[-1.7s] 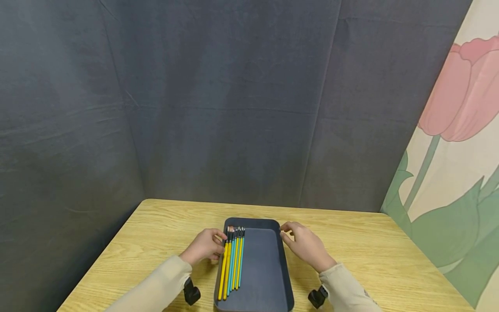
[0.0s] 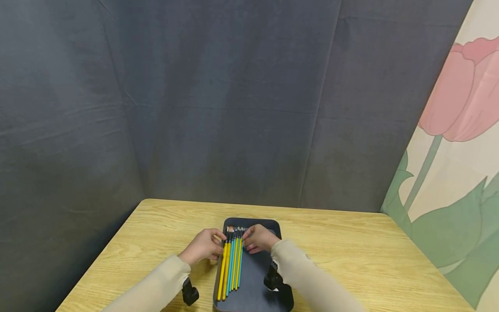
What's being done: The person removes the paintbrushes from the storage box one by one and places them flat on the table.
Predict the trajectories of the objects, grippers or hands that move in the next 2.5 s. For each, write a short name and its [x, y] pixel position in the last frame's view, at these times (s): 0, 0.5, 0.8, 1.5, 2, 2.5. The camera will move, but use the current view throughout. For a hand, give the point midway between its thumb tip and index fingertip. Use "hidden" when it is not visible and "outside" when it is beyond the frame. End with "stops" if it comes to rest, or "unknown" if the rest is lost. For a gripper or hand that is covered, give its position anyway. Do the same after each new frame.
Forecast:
thin teal paintbrush: [242, 258] [241, 258] [242, 259] [245, 259] [246, 258] [251, 248]
right hand: [248, 243] [247, 245] [247, 246] [248, 246] [249, 244] [254, 233]

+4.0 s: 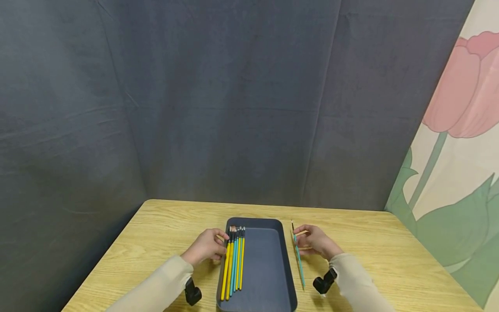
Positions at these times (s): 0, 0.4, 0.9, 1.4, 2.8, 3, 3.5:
right hand: [301, 240] [299, 245] [296, 247] [296, 247] [289, 224] [278, 221] [256, 222]

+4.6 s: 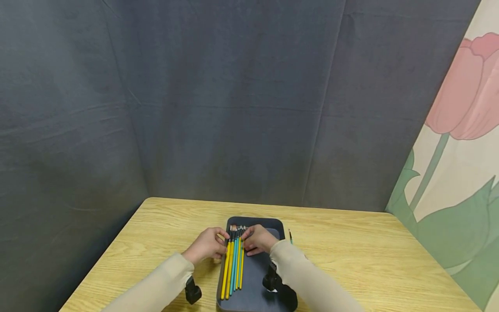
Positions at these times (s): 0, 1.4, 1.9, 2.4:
thin yellow paintbrush: [242, 258] [250, 259] [252, 258] [255, 250]
right hand: [247, 243] [252, 247] [252, 245] [257, 232]

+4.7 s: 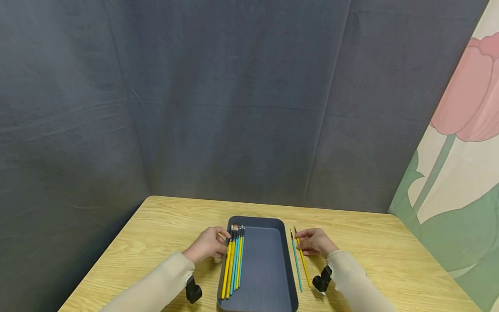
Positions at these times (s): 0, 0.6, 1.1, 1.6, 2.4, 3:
right hand: [302, 243] [301, 243] [301, 243] [300, 238] [266, 225] [247, 238]

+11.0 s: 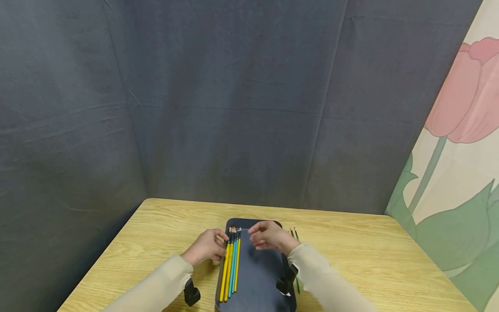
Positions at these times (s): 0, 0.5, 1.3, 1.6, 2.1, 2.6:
thin yellow paintbrush: [238, 261] [238, 261] [238, 260] [240, 260] [245, 261] [247, 256]
right hand: [255, 236] [247, 240] [243, 246] [244, 246] [246, 248] [248, 243]

